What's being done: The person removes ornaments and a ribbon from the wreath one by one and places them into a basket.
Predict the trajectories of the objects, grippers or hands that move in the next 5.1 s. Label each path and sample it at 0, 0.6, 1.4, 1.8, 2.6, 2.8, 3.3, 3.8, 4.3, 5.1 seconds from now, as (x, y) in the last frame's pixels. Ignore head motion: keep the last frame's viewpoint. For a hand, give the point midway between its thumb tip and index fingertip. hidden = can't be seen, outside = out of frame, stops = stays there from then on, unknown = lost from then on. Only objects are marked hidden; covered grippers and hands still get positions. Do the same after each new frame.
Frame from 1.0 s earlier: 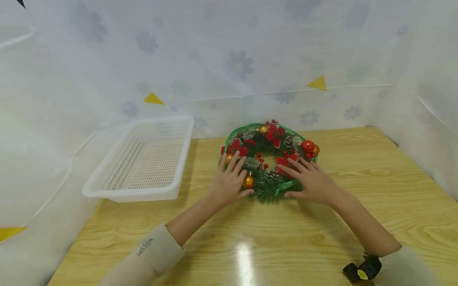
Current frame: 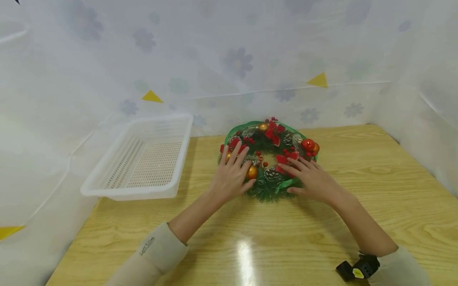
gold bauble: (251, 172) (252, 164) (213, 143) (174, 141) (168, 163) (170, 166) stops
left hand: (253, 173) (253, 164) (214, 144) (175, 142) (171, 163) (173, 167) (172, 163) (186, 143) (217, 144) (233, 158)

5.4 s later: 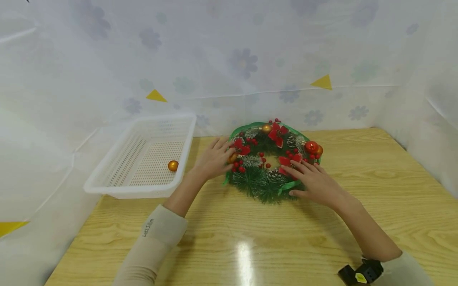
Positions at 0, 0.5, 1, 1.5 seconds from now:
gold bauble: (233, 157) (237, 152) (244, 148) (244, 143)
left hand: (236, 158) (241, 152) (249, 148) (248, 142)

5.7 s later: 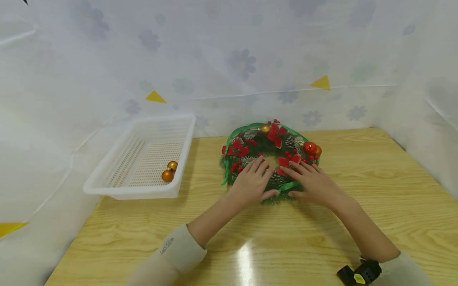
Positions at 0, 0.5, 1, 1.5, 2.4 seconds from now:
left hand: (278, 179) (281, 185) (270, 186) (253, 185) (283, 188)
right hand: (288, 182) (288, 182) (281, 187) (269, 191) (302, 148)

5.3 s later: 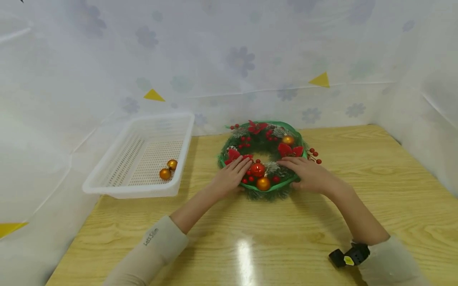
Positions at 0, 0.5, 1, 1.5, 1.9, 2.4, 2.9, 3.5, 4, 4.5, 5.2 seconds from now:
gold bauble: (263, 184) (263, 184) (263, 184) (263, 184) (257, 184) (257, 183) (264, 181) (270, 176) (276, 173) (278, 170) (263, 156)
left hand: (250, 177) (244, 166) (245, 173) (255, 185) (258, 183) (260, 181) (266, 180) (272, 175) (277, 172) (280, 169) (265, 155)

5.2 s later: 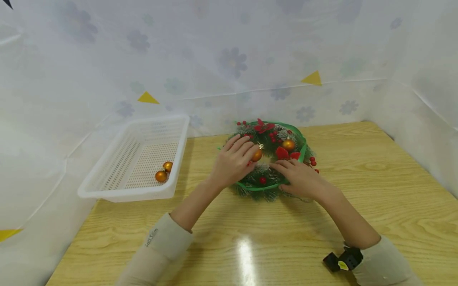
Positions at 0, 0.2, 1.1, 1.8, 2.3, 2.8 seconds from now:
gold bauble: (255, 155) (240, 147) (166, 142) (155, 155) (158, 163) (157, 168)
left hand: (259, 154) (243, 148) (170, 141) (158, 157) (161, 164) (161, 164)

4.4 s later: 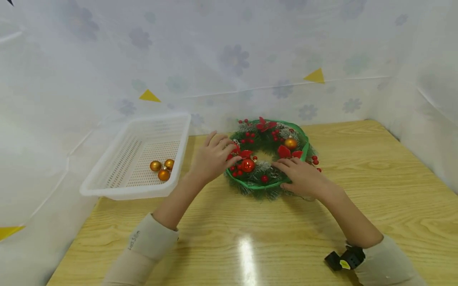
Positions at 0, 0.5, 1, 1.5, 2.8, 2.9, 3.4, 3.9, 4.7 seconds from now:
shiny red bauble: (248, 165) (248, 166) (248, 165) (251, 163) (248, 150) (245, 148) (222, 143) (188, 139) (161, 150)

